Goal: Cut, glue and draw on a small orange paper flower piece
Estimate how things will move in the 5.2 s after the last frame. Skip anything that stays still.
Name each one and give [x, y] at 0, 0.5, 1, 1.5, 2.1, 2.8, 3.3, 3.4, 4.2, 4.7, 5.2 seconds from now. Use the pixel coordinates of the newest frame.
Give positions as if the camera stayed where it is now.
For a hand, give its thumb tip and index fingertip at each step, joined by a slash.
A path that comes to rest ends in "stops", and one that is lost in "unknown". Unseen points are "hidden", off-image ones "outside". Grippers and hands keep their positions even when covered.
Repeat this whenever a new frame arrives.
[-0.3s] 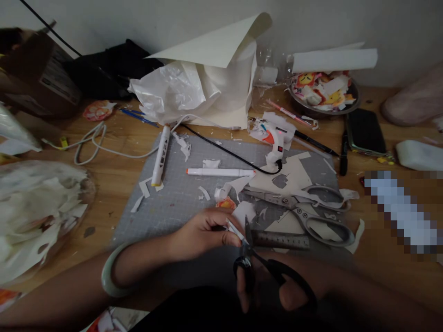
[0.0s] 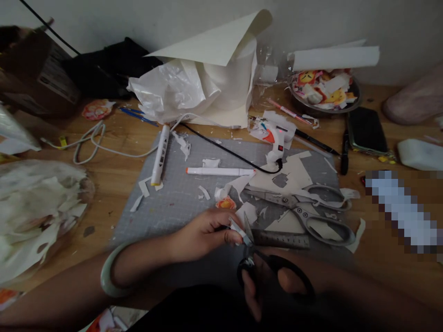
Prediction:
black-handled scissors: [258, 261] [257, 260] [258, 260] [258, 264] [256, 263] [258, 268] [256, 271] [256, 268] [260, 260] [263, 248] [263, 245]
small white-backed paper piece: [237, 230] [237, 232] [236, 230] [241, 238] [239, 238] [237, 240] [239, 242] [238, 240] [240, 235] [219, 192] [195, 171]
left hand: [251, 239]/[241, 246] [248, 237]/[240, 247] [246, 238]/[239, 248] [254, 251]/[241, 261] [253, 249]/[242, 257] [253, 256]/[243, 261] [254, 260]/[244, 265] [253, 259]/[243, 263] [247, 241]/[242, 249] [227, 196]/[223, 195] [212, 180]/[195, 168]
right hand: [284, 278]/[257, 301] [263, 319]/[259, 294] [262, 313]/[263, 298] outside/[251, 308] [256, 300]/[259, 302] [265, 303]/[264, 307] [269, 329]/[256, 312] [270, 320]/[259, 306] [269, 280]/[269, 306] [267, 260]/[254, 282] [266, 256]/[253, 281]

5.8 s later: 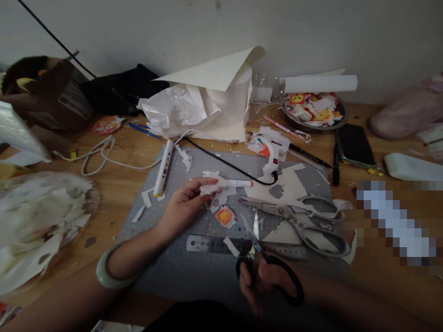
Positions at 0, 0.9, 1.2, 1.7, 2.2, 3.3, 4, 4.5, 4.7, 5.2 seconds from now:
black-handled scissors: [260, 255] [259, 254] [259, 254] [259, 254] [258, 252] [251, 251] [250, 256] [251, 257] stops
small white-backed paper piece: [210, 189] [210, 184] [209, 183] [208, 189] [214, 189] [229, 207] [229, 215] [229, 221] stops
left hand: [217, 193]/[218, 181] [215, 191]/[214, 178] [215, 192]/[211, 170] [212, 192]/[194, 154] [216, 196]/[210, 199] [225, 209]/[230, 209] [226, 219]/[236, 209] [228, 223]/[239, 218] [229, 226]/[238, 222] [228, 229]/[234, 229]
right hand: [259, 267]/[251, 290] [255, 261]/[248, 288] [255, 260]/[248, 290] [256, 259]/[246, 289] [254, 260]/[246, 289] [260, 263]/[226, 269] [259, 275]/[226, 280] [256, 275]/[228, 282] [257, 279]/[228, 284] [259, 280]/[231, 292]

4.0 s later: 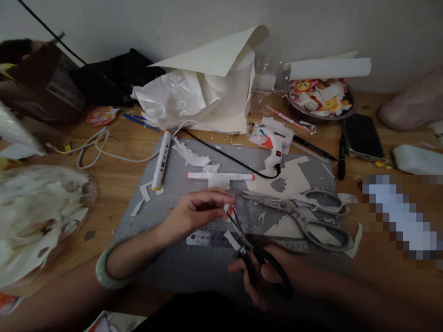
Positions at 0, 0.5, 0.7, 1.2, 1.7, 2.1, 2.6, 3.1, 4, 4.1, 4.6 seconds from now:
black-handled scissors: [251, 251] [252, 252] [252, 254] [253, 254] [252, 257] [252, 257] [252, 257] [252, 257] stops
small white-backed paper piece: [229, 209] [230, 215] [230, 217] [231, 217] [231, 221] [231, 226] [233, 230] stops
left hand: [227, 213]/[236, 203] [228, 218]/[239, 212] [229, 220]/[239, 216] [229, 224]/[234, 223] [230, 226]/[235, 218] [232, 234]/[238, 225] [235, 238]/[242, 235] [237, 232]/[238, 237] [236, 238]/[232, 227] [236, 239]/[235, 229] [237, 241]/[235, 244]
right hand: [261, 271]/[226, 273] [257, 272]/[228, 276] [258, 275]/[228, 278] [260, 276]/[232, 285] [259, 291]/[231, 286] [260, 283]/[231, 283] [257, 287]/[230, 284] [254, 287]/[231, 282] [253, 290]/[232, 284] [254, 290]/[232, 285] [260, 291]/[231, 288]

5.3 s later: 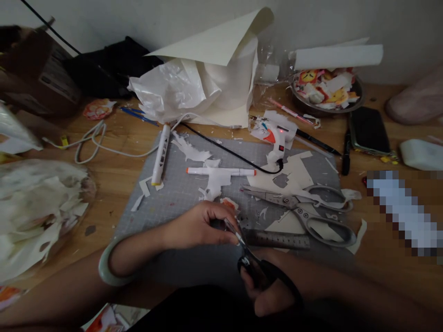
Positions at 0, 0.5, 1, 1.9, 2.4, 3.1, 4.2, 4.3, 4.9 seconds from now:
black-handled scissors: [253, 261] [252, 260] [256, 255] [261, 251] [262, 251] [256, 254] [253, 248] stops
small white-backed paper piece: [234, 230] [232, 225] [237, 222] [239, 222] [234, 212] [236, 221] [235, 217] stops
left hand: [238, 243]/[239, 242] [243, 241]/[238, 243] [241, 229]/[230, 228] [239, 222]/[233, 224] [235, 213]/[226, 216] [236, 224]/[221, 225] [241, 222]/[231, 230] [241, 221]/[230, 230] [239, 218]/[227, 226]
right hand: [253, 327]/[254, 289] [247, 311]/[253, 290] [255, 281]/[259, 286] [270, 265]/[262, 283] [268, 268]/[251, 286] [256, 287]/[231, 283] [258, 261]/[235, 274] [258, 260]/[235, 273] [258, 259]/[255, 273]

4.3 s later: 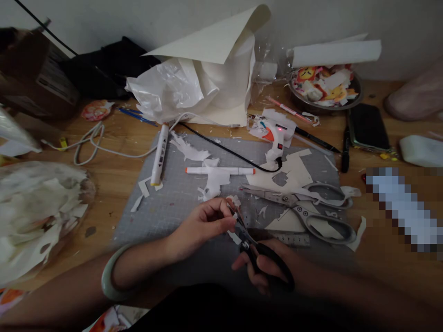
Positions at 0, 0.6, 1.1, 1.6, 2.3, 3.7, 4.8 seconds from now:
right hand: [258, 258]/[236, 272] [258, 257]/[256, 272] [260, 259]/[258, 273] [262, 259]/[259, 274] [261, 256]/[259, 272] [262, 250]/[261, 272] [264, 250]/[260, 273]

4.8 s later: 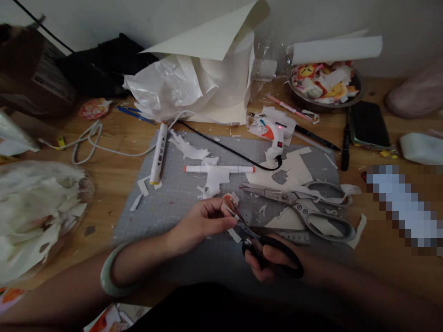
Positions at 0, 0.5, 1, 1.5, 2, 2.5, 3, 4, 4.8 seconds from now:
black-handled scissors: [257, 241] [257, 241] [258, 241] [257, 244] [256, 241] [256, 244] [257, 244] [271, 240] [276, 242]
small white-backed paper piece: [233, 214] [232, 212] [233, 214] [233, 215] [232, 209] [233, 216] [234, 219] [221, 198] hidden
left hand: [241, 223]/[230, 228] [238, 219]/[231, 225] [238, 220]/[228, 225] [240, 224]/[226, 229] [237, 218]/[224, 224] [238, 222]/[226, 227] [241, 227]/[225, 231] [223, 199]/[216, 208] [233, 237]/[234, 241]
right hand: [263, 249]/[259, 271] [262, 247]/[262, 271] [264, 246]/[261, 269] [262, 254]/[261, 270] [256, 249]/[261, 268] [265, 255]/[262, 274] [263, 252]/[263, 272] [275, 254]/[277, 242] [281, 230]/[276, 231]

